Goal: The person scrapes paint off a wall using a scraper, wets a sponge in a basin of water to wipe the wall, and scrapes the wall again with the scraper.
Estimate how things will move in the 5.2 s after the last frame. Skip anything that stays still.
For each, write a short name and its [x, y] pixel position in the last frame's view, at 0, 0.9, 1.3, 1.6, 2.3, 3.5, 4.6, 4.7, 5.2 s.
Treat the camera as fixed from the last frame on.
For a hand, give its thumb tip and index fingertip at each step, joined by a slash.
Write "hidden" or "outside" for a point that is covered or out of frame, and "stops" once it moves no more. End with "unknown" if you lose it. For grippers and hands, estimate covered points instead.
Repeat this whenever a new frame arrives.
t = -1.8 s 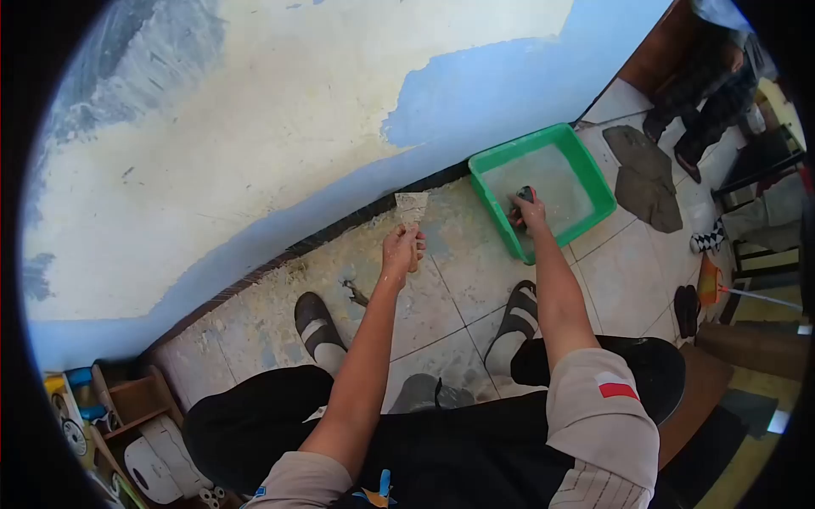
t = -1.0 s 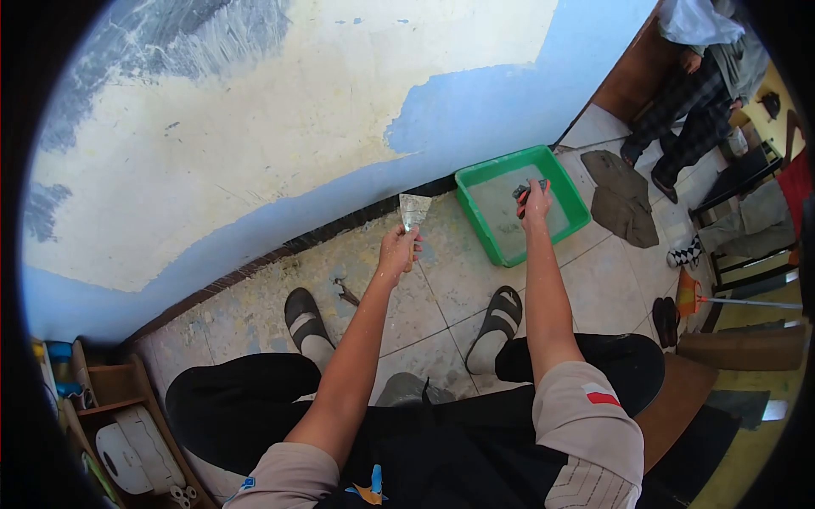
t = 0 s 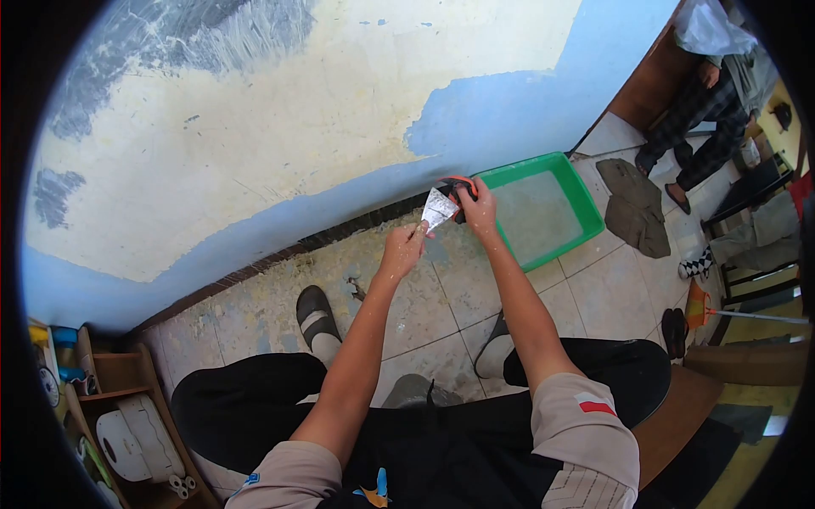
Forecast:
metal paint scraper: [436, 214] [440, 213] [427, 228] [383, 216] [415, 189] [429, 178] [425, 175] [424, 175] [427, 160]
black and orange sponge: [458, 193] [439, 207] [461, 194] [465, 214] [430, 249] stops
left hand: [427, 222]/[428, 239] [436, 219]/[434, 237] [423, 231]/[422, 250] [378, 220]/[385, 238] [413, 198]/[419, 203] [422, 168]/[418, 184] [419, 163]/[415, 179] [420, 161]/[415, 178] [428, 157]/[419, 172]
right hand: [460, 187]/[466, 184] [459, 194]/[445, 190] [477, 180]/[459, 178] [454, 203]/[457, 210] [427, 198]/[408, 210] [429, 191]/[427, 211] [425, 184]/[411, 202] [426, 185]/[409, 200] [413, 188]/[394, 196]

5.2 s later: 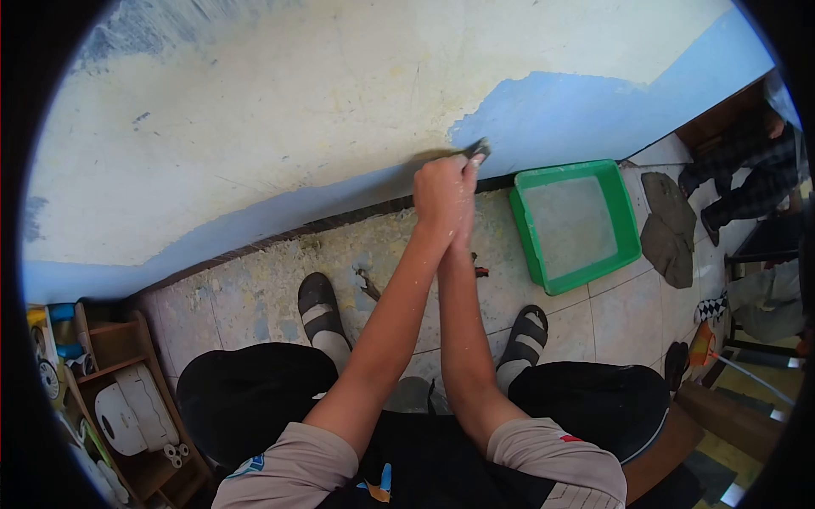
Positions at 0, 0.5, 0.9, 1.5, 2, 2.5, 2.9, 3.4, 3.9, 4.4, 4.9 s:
metal paint scraper: [472, 158] [463, 171] [473, 172] [475, 169] [478, 161] [464, 172] [472, 172] [477, 152] [479, 150] [474, 165] [477, 155]
left hand: [477, 159]/[461, 174] [459, 165]/[447, 176] [464, 162]/[461, 172] [466, 157]/[467, 175] [461, 150]/[472, 165] [454, 163]/[458, 178] [464, 159]/[465, 181] [469, 142]/[467, 166] [471, 142]/[464, 171] [466, 154]/[462, 182] [466, 144]/[463, 172]
right hand: [448, 187]/[424, 193] [461, 184]/[437, 192] [471, 183]/[458, 204] [476, 182]/[467, 194] [479, 173]/[472, 189] [464, 182]/[454, 194] [472, 181]/[454, 194] [475, 165]/[460, 191] [476, 164]/[456, 183] [474, 174]/[455, 193] [476, 165]/[457, 187]

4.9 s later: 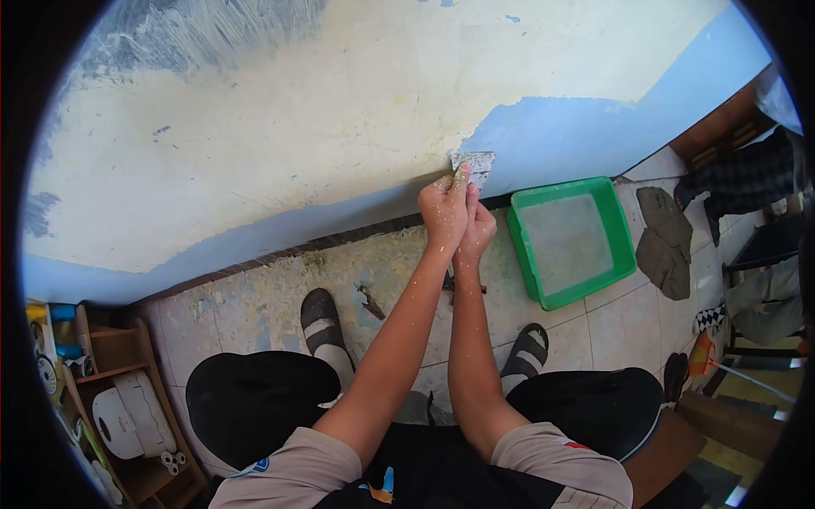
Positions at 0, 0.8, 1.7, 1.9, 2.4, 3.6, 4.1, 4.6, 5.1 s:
metal paint scraper: [474, 176] [471, 174] [472, 176] [472, 170] [471, 169] [481, 162] [474, 184] [477, 157] [469, 168]
left hand: [464, 165]/[461, 193] [463, 165]/[461, 191] [463, 171]/[464, 195] [461, 162]/[469, 184] [460, 163]/[464, 187] [471, 161]/[474, 183] [465, 178]/[468, 199] [465, 156]/[470, 176] [459, 161]/[463, 182]
right hand: [473, 185]/[455, 206] [473, 185]/[457, 207] [473, 187]/[458, 203] [473, 184]/[461, 199] [472, 183]/[461, 202] [482, 180]/[468, 205] [479, 194]/[467, 209] [481, 171]/[465, 192] [474, 180]/[456, 198]

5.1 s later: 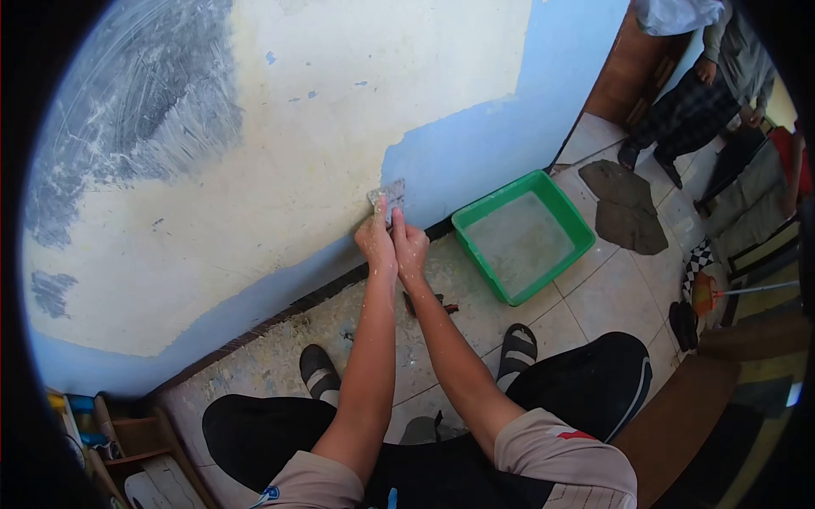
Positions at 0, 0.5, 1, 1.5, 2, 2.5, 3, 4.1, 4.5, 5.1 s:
metal paint scraper: [392, 204] [392, 229] [424, 254] [402, 243] [393, 231] stops
left hand: [381, 201]/[391, 216] [381, 225]/[390, 234] [408, 242]/[404, 248] [397, 239]/[398, 250] [384, 225]/[387, 242] [384, 227]/[388, 242] [382, 225]/[380, 247] [383, 224]/[389, 237] stops
right hand: [397, 212]/[393, 232] [401, 238]/[396, 258] [429, 262]/[425, 287] [405, 252]/[399, 276] [394, 240]/[388, 257] [395, 242]/[391, 262] [391, 240]/[387, 263] [394, 239]/[391, 253] stops

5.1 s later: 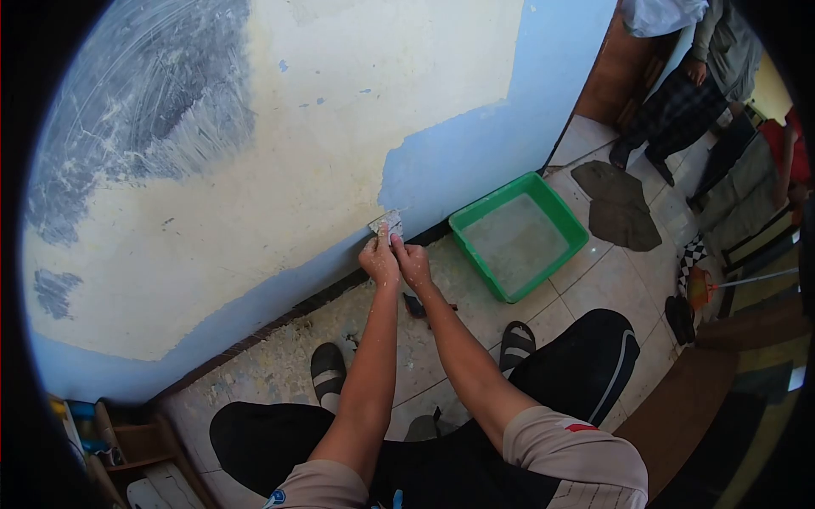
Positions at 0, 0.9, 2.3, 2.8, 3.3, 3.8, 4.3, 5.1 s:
metal paint scraper: [391, 232] [383, 209] [387, 192] [389, 228] [390, 231] [386, 213] [390, 232] [388, 229]
left hand: [383, 225]/[391, 238] [374, 207]/[386, 217] [378, 188]/[386, 197] [379, 222]/[388, 238] [381, 220]/[388, 233] [377, 205]/[385, 220] [378, 223]/[388, 243] [379, 221]/[386, 239]
right hand: [393, 236]/[393, 253] [387, 214]/[387, 235] [390, 199]/[393, 223] [390, 233]/[392, 257] [391, 229]/[396, 251] [389, 217]/[390, 242] [391, 235]/[393, 260] [390, 231]/[390, 253]

